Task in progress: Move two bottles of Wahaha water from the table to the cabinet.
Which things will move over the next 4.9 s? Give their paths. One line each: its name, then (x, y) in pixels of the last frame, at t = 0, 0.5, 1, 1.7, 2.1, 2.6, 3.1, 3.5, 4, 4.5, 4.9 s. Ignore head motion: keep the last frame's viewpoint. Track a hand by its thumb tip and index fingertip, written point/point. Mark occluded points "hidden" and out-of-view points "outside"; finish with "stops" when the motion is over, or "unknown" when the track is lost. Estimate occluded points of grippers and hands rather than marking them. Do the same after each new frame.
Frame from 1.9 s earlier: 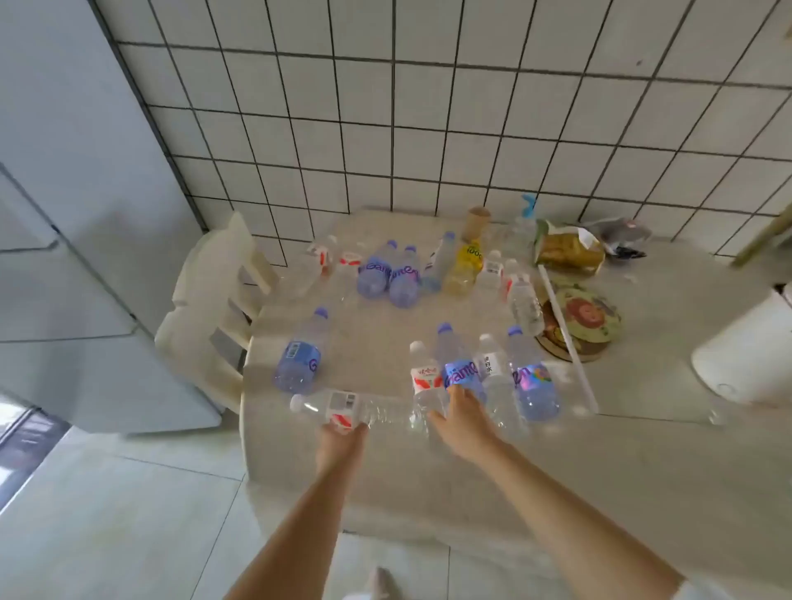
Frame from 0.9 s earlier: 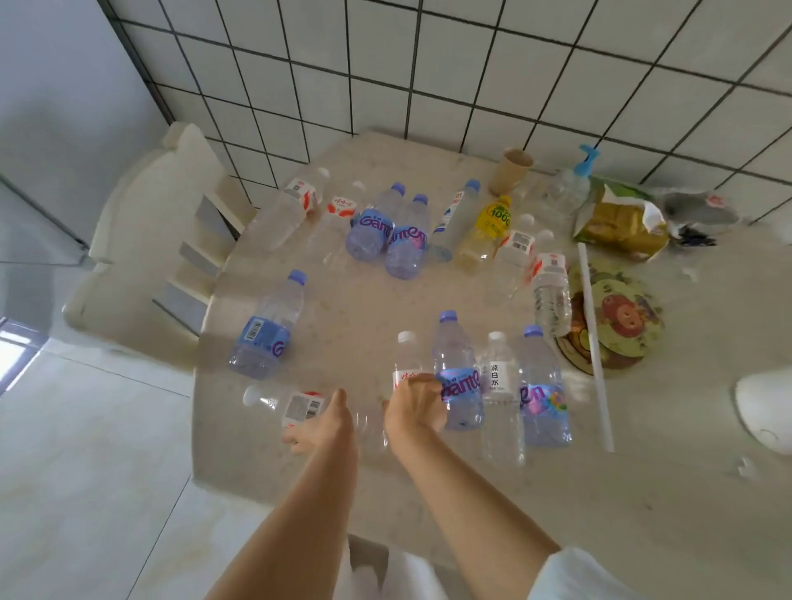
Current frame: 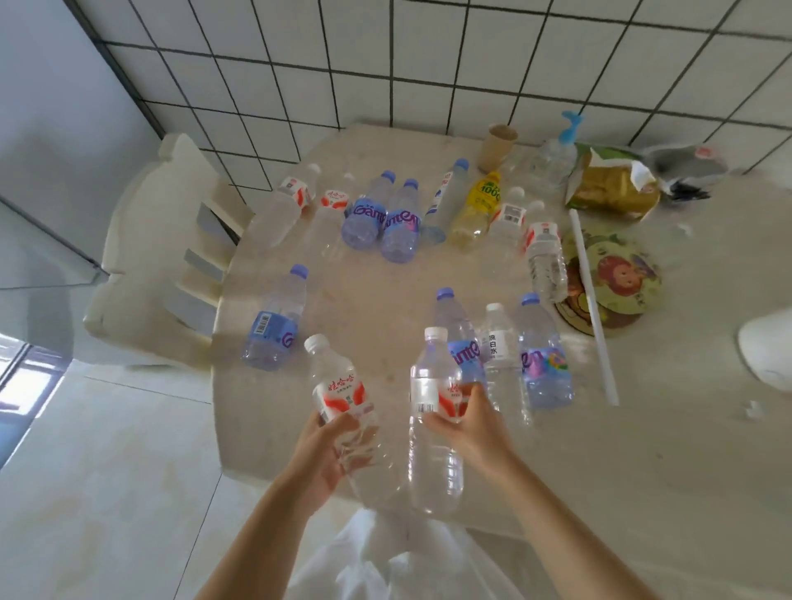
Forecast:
Wahaha water bottle with red and white label: (350, 421) (463, 436) (526, 590) outside hidden hidden hidden hidden hidden hidden hidden
Wahaha water bottle with red and white label: (436, 421) (529, 474) outside outside hidden hidden hidden hidden hidden hidden hidden
left hand: (365, 430)/(365, 406) (483, 454)/(484, 429) outside/(560, 589) outside unknown
right hand: (417, 415)/(449, 395) (522, 471)/(558, 449) outside outside unknown

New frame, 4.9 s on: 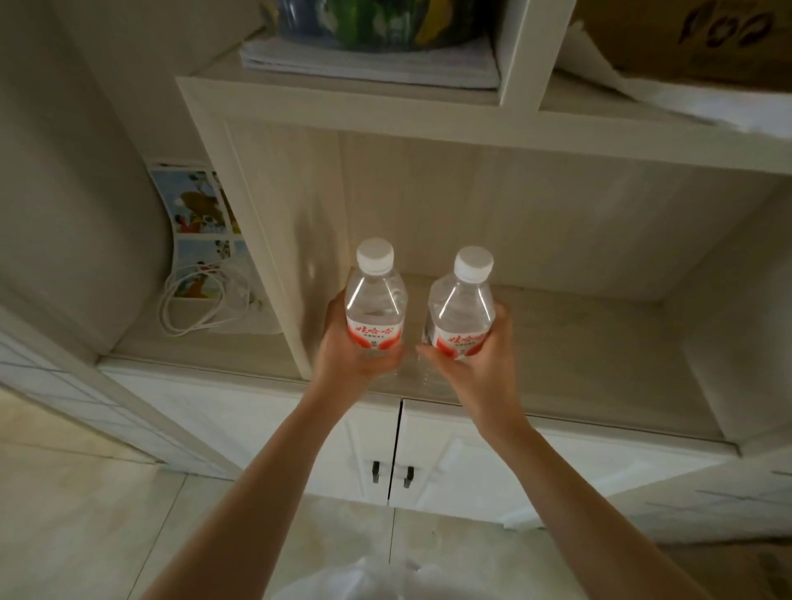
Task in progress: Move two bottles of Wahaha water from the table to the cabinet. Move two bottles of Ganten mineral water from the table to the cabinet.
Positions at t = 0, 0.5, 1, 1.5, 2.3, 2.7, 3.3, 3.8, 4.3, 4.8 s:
Wahaha water bottle with red and white label: (375, 318) (376, 308) (368, 249) (374, 228) (375, 231) (375, 231) hidden hidden hidden hidden
Wahaha water bottle with red and white label: (458, 325) (457, 317) (432, 255) (434, 236) (435, 237) (435, 237) hidden hidden hidden hidden
left hand: (414, 352)/(373, 304) (412, 350)/(365, 311) (401, 288)/(356, 249) (409, 265)/(359, 230) (367, 348)/(367, 321) (336, 490)/(339, 471) outside unknown
right hand: (418, 352)/(470, 301) (417, 363)/(463, 312) (397, 295)/(443, 258) (399, 273)/(449, 241) (421, 336)/(436, 311) (399, 454)/(391, 430) outside unknown

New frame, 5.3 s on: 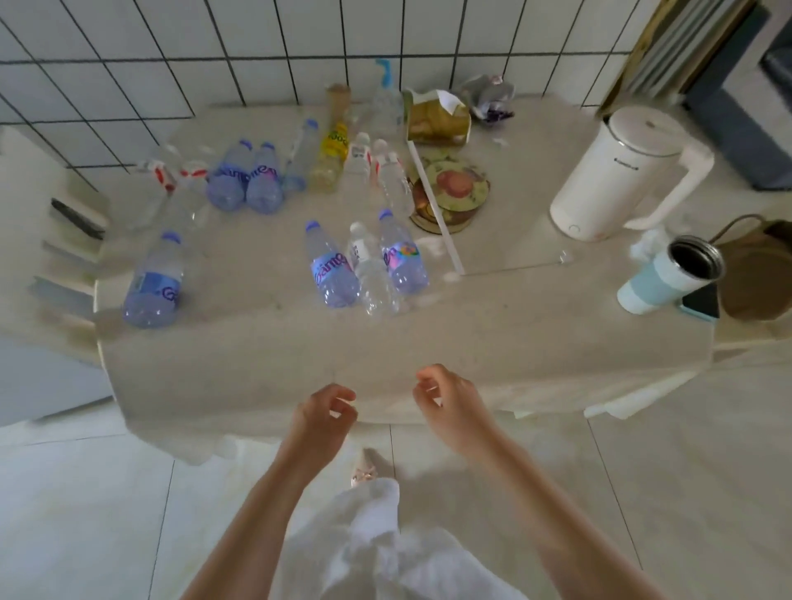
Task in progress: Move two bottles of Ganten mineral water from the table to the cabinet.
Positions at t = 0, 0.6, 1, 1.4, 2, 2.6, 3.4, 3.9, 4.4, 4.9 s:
Ganten water bottle with blue label: (330, 266) (330, 266) (327, 265) (325, 264) (323, 259) (322, 287) (490, 520) outside outside outside
Ganten water bottle with colorful blue label: (402, 254) (402, 254) (397, 252) (401, 257) (405, 248) (394, 296) outside outside outside hidden
left hand: (348, 413)/(358, 405) (333, 269)/(314, 272) (351, 262)/(318, 267) (347, 256)/(320, 259) (343, 252)/(322, 247) (342, 292)/(325, 269) (504, 578)/(518, 504) outside outside unknown
right hand: (417, 388)/(417, 379) (387, 264)/(415, 251) (381, 264)/(412, 238) (382, 266)/(410, 241) (384, 251)/(411, 229) (360, 298)/(394, 283) outside outside outside unknown

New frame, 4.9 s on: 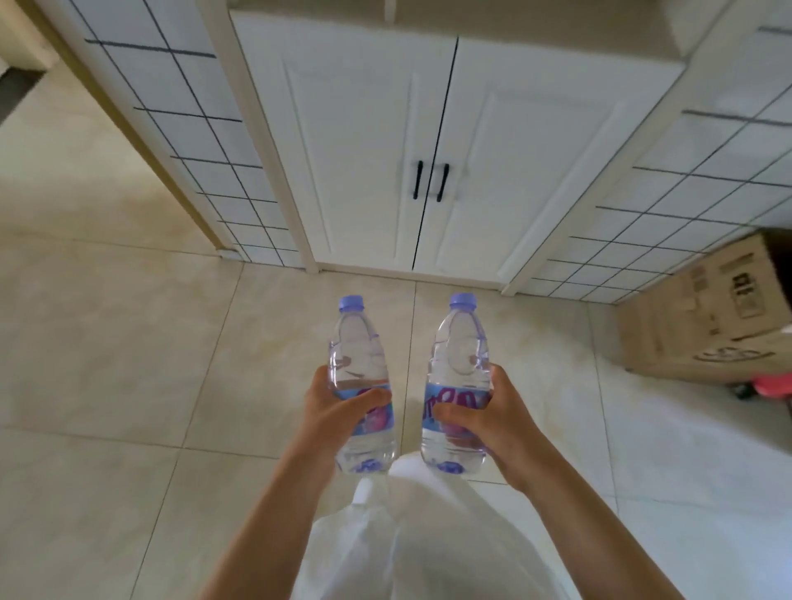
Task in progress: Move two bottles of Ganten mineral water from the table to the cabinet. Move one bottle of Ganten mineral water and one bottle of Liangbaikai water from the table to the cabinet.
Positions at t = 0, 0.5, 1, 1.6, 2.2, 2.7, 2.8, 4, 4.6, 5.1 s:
Ganten water bottle with blue label: (360, 387) (427, 282) (436, 180) (437, 47) (434, 53) (447, 54) (456, 49) (495, 4) (503, 4) (503, 4)
Ganten water bottle with colorful blue label: (457, 386) (569, 183) (556, 33) outside outside outside outside outside outside hidden
left hand: (397, 395)/(362, 374) (492, 245)/(457, 227) (493, 113)/(469, 96) outside outside outside outside outside (461, 30)/(474, 12) (376, 158)/(381, 133)
right hand: (430, 412)/(458, 370) (517, 241)/(535, 217) (515, 102)/(546, 72) outside outside outside outside outside (504, 8)/outside (420, 125)/(406, 123)

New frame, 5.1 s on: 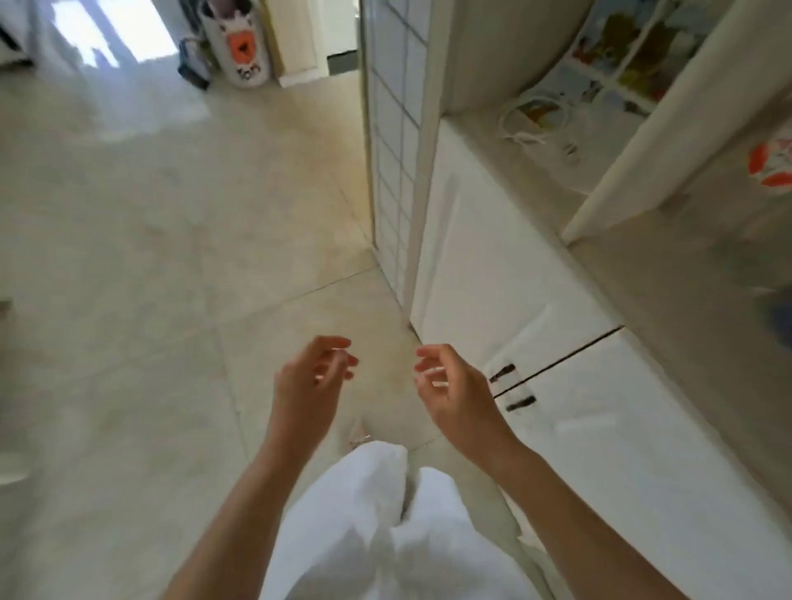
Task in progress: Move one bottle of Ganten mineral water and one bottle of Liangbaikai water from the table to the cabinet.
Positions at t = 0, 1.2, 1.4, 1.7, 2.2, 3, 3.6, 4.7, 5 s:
left hand: (336, 359)/(352, 348) outside outside outside outside unknown
right hand: (418, 374)/(415, 356) outside outside outside outside outside outside unknown

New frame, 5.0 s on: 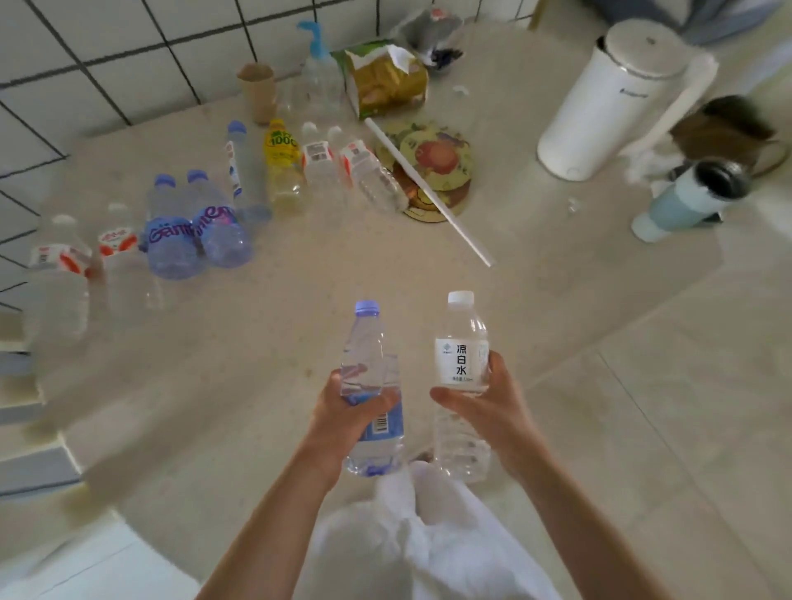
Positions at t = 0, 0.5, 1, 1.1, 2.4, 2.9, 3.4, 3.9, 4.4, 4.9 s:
Ganten water bottle with blue label: (371, 391) (551, 503) outside outside outside outside hidden hidden hidden hidden
Liangbaikai water bottle with white label: (462, 386) (659, 577) outside outside outside hidden hidden hidden hidden hidden
left hand: (395, 397)/(375, 374) (598, 547)/(588, 503) outside outside outside outside unknown
right hand: (435, 399)/(461, 365) (636, 585)/(677, 559) outside outside unknown

